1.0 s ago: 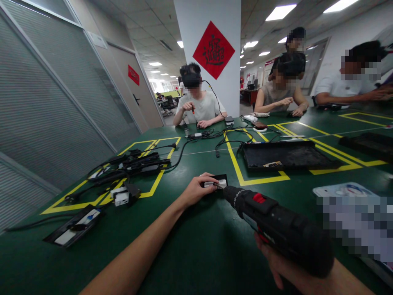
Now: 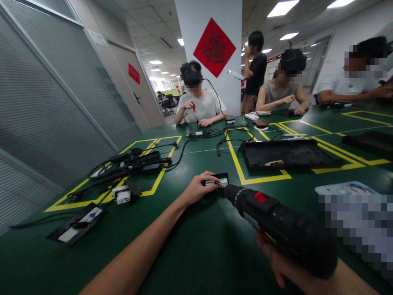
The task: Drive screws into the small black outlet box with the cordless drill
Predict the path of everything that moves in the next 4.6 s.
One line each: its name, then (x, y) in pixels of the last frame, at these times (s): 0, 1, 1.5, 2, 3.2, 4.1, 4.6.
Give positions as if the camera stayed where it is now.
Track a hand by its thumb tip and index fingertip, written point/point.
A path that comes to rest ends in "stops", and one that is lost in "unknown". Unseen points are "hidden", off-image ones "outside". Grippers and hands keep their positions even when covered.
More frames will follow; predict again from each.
right hand: (256, 251)/(254, 249) (260, 257)/(272, 271) (257, 250)/(267, 264) (260, 256)/(273, 267) (262, 257)/(266, 261) (263, 258)/(268, 265) (259, 254)/(266, 263)

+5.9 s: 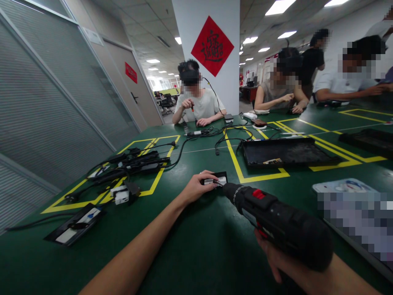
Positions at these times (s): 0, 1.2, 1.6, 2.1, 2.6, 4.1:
right hand: (260, 253)/(268, 265) (258, 253)/(270, 267) (253, 245)/(258, 255) (256, 243)/(259, 257) (254, 245)/(258, 255) (254, 248)/(264, 263)

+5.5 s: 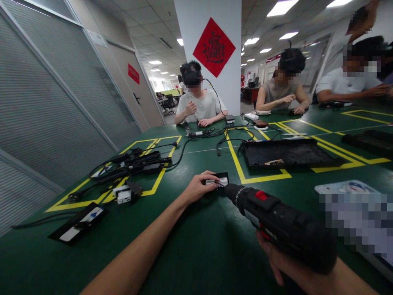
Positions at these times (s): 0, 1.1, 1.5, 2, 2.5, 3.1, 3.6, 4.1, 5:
black and red cordless drill: (281, 223) (280, 222) (280, 221) (272, 210) (272, 207) (271, 204) (273, 210) (273, 214) (276, 216)
right hand: (256, 246)/(258, 253) (263, 252)/(271, 264) (260, 252)/(266, 260) (261, 245)/(268, 259) unknown

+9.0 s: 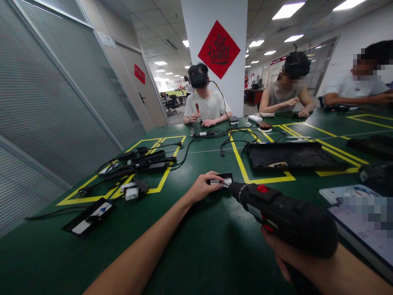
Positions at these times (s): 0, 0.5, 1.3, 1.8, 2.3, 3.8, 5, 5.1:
right hand: (272, 234)/(263, 230) (270, 234)/(259, 227) (268, 238)/(266, 243) (267, 234)/(263, 236) (269, 234)/(262, 234) stops

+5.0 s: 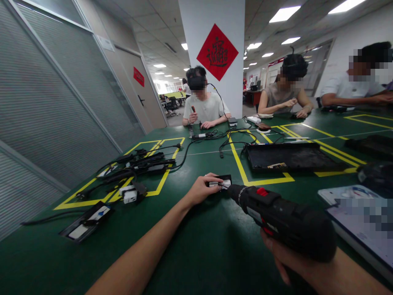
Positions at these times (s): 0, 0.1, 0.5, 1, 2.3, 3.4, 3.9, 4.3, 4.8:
right hand: (271, 238)/(261, 236) (271, 238)/(260, 234) (272, 237)/(260, 232) (270, 235)/(262, 234) (267, 239)/(263, 241) (260, 239)/(260, 248) (259, 239)/(262, 250) (260, 238)/(261, 249) (265, 240)/(264, 248)

